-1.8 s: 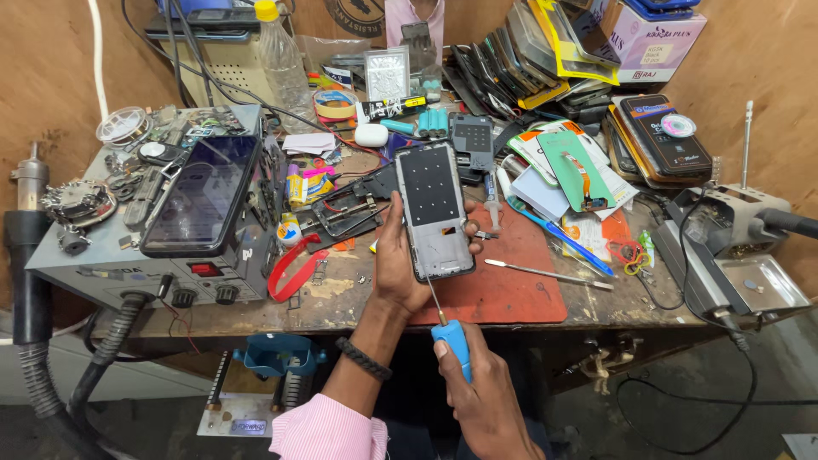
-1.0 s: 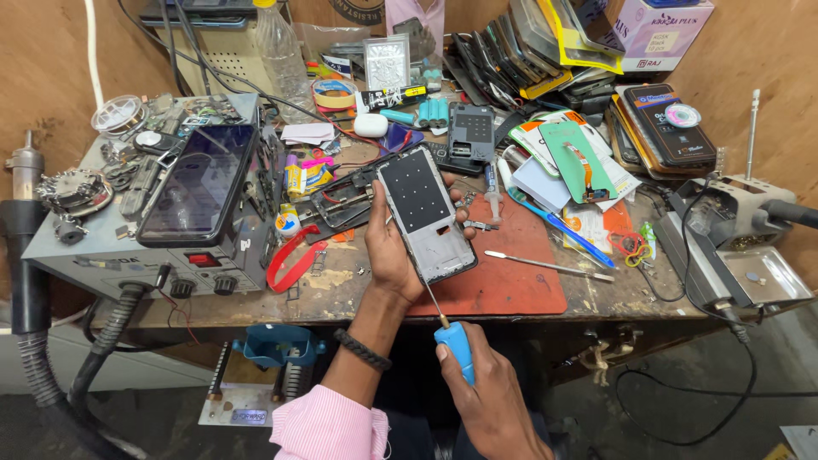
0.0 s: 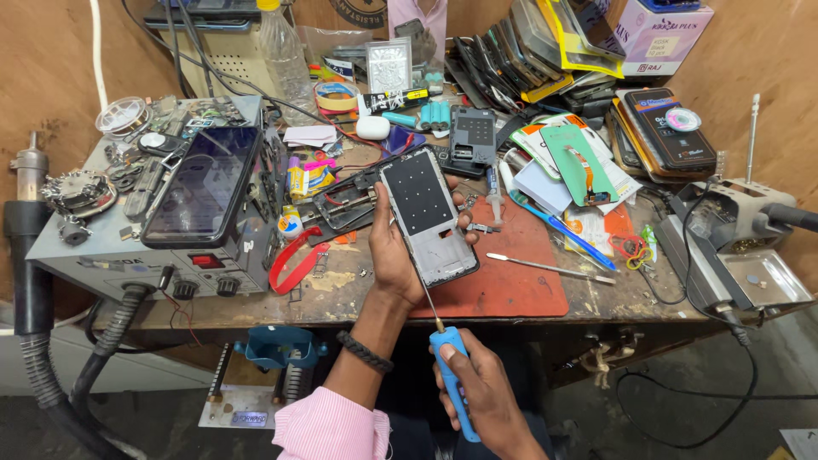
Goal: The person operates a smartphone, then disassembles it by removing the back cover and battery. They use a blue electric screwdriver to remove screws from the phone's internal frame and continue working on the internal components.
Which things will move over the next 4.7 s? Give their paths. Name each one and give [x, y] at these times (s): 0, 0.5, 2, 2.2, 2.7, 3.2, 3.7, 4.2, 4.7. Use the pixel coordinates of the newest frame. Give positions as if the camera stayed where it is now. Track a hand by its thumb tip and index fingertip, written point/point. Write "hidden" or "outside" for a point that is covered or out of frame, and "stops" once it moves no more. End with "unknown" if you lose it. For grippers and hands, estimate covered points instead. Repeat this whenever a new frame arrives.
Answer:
grey phone frame with black dotted panel: [428, 216] [438, 223] [431, 227] [427, 224] [426, 224] [428, 225] [434, 228] stops
blue electric screwdriver: [452, 364] [443, 373] [441, 355] [443, 360] [435, 359] [432, 359] [431, 346] [428, 338] [432, 327]
left hand: [371, 183]/[451, 179] [386, 185]/[464, 188] [376, 190]/[455, 190] [371, 188]/[450, 187] [367, 193]/[450, 188] [370, 195]/[454, 189] [376, 199]/[460, 193] stops
right hand: [445, 344]/[431, 355] [440, 358]/[423, 361] [429, 343]/[424, 343] [430, 351]/[431, 356] [424, 348]/[423, 358] [424, 342]/[415, 350] [420, 330]/[417, 344] [417, 322]/[414, 334] [420, 316]/[415, 323]

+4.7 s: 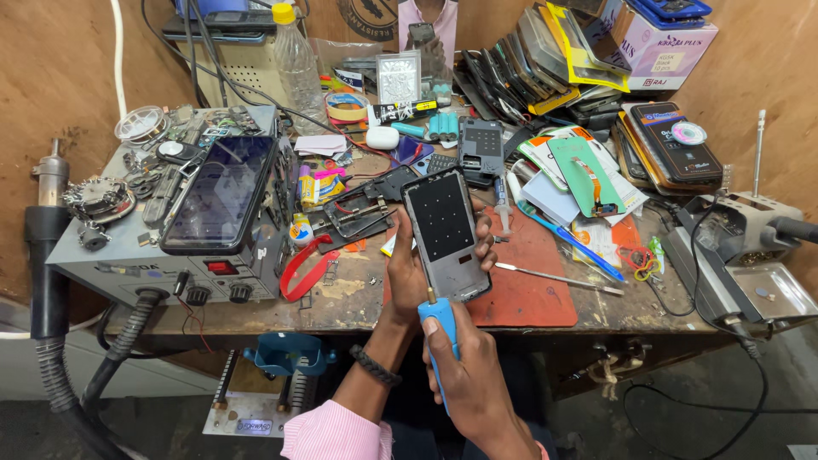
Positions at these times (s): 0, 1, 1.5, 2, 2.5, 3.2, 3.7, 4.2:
grey phone frame with black dotted panel: [447, 236] [449, 235] [450, 237] [452, 237] [450, 238] [447, 237] [449, 238] [465, 242]
blue electric screwdriver: [440, 333] [439, 319] [444, 322] [448, 319] [465, 310] [451, 320] [467, 314] [521, 315]
left hand: [389, 209]/[472, 205] [396, 210]/[481, 207] [395, 210]/[483, 207] [399, 212]/[488, 208] [398, 214]/[486, 208] [388, 209]/[478, 207] [395, 208]/[484, 209] [458, 212]/[444, 193]
right hand: [428, 321]/[423, 329] [428, 300]/[419, 313] [443, 296]/[420, 308] [444, 295]/[421, 303] [464, 284]/[440, 292] [447, 303]/[435, 314] [461, 301]/[452, 307] [508, 313]/[514, 297]

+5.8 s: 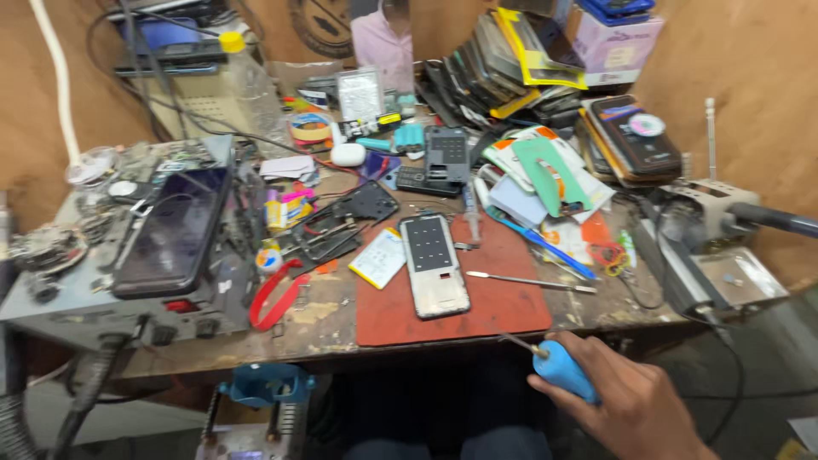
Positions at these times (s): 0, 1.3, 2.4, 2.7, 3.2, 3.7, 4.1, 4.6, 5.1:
grey phone frame with black dotted panel: [435, 264] [431, 247] [434, 238] [434, 235] [430, 239] [438, 234] [420, 226] [448, 250] [407, 235]
blue electric screwdriver: [562, 371] [490, 268] [501, 266] [510, 269] [509, 274] [516, 276] [486, 290] [528, 274] [509, 327]
right hand: [548, 384]/[571, 338] [465, 293]/[485, 269] [465, 278]/[483, 255] [474, 280]/[492, 255] [472, 282]/[488, 252] [478, 284]/[497, 255] [458, 284]/[475, 262] [492, 255]/[521, 239] [490, 328]/[503, 311]

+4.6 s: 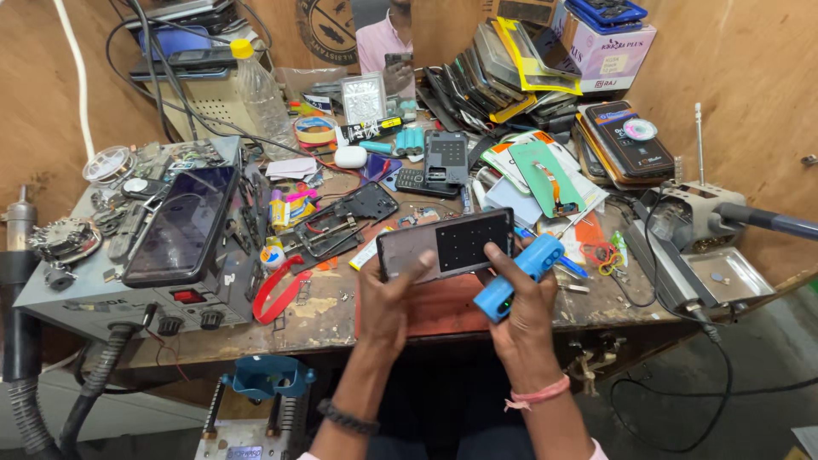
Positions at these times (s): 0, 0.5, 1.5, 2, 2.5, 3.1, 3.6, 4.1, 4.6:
grey phone frame with black dotted panel: [446, 247] [407, 233] [404, 224] [404, 230] [406, 233] [408, 236] [410, 236] stops
blue electric screwdriver: [525, 271] [505, 323] [482, 345] [473, 349] [461, 341] [448, 334] [444, 329] [439, 324] [459, 335]
left hand: [432, 258]/[426, 239] [394, 223]/[396, 207] [324, 203]/[407, 184] [326, 207]/[406, 193] [330, 205]/[413, 198] [333, 205]/[413, 204] [336, 205]/[414, 204] [340, 205]/[420, 203] [342, 206]/[422, 200]
right hand: [490, 252]/[519, 237] [487, 323]/[500, 308] [474, 356]/[485, 321] [465, 355]/[478, 330] [454, 348]/[472, 333] [440, 340]/[458, 331] [435, 333]/[450, 327] [431, 326]/[443, 321] [447, 328]/[454, 341]

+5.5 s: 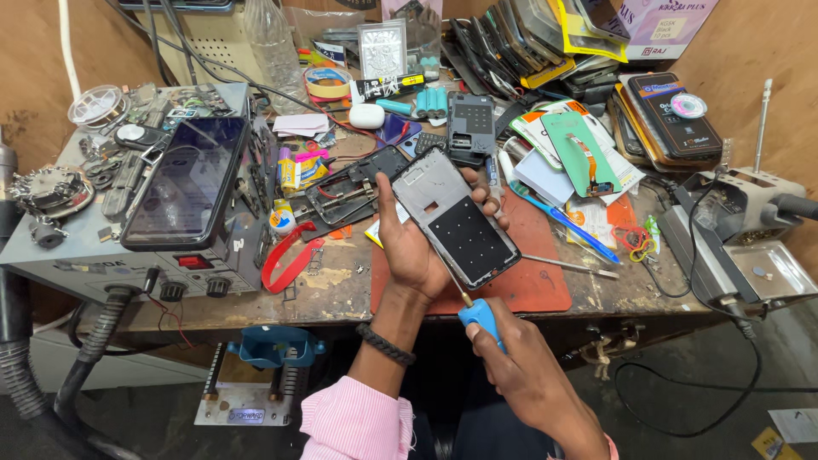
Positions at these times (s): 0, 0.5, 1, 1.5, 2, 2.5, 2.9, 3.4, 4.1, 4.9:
blue electric screwdriver: [482, 325] [478, 321] [517, 317] [484, 250] [472, 239] [473, 245] [483, 237] [492, 230] [514, 312] [482, 323]
left hand: [372, 175]/[467, 177] [376, 175]/[472, 179] [375, 174]/[469, 176] [394, 172]/[488, 178] [402, 178]/[490, 182] [407, 177]/[496, 186] [415, 179]/[492, 182] [411, 178]/[487, 180] [378, 188]/[448, 165] [379, 175]/[450, 176]
right hand: [471, 326]/[480, 337] [466, 319]/[473, 331] [503, 306]/[499, 308] [448, 252]/[477, 227] [447, 240]/[471, 219] [444, 244]/[477, 223] [458, 239]/[487, 203] [467, 227]/[492, 195] [499, 306]/[514, 296] [471, 329]/[485, 312]

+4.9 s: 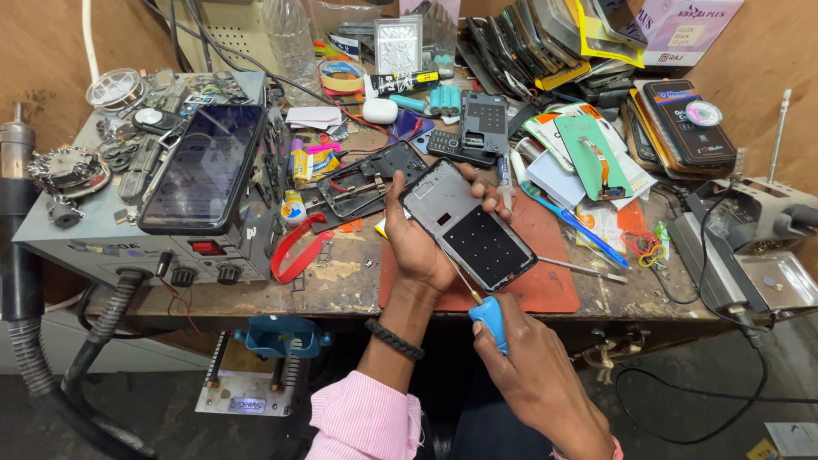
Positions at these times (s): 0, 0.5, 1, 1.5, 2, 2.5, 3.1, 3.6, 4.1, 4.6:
blue electric screwdriver: [489, 322] [492, 323] [501, 330] [498, 320] [497, 317] [492, 315] [478, 304] [480, 316] stops
left hand: [394, 171]/[465, 174] [401, 170]/[472, 182] [398, 170]/[466, 179] [407, 171]/[478, 186] [408, 172]/[481, 189] [409, 170]/[482, 189] [410, 172]/[480, 191] stops
right hand: [479, 327]/[493, 311] [480, 326]/[493, 317] [485, 328]/[494, 321] [486, 325]/[501, 310] [485, 323]/[500, 309] [478, 323]/[495, 304] [464, 310]/[488, 306] [468, 321]/[486, 308] [466, 318]/[486, 312] [469, 325]/[486, 315]

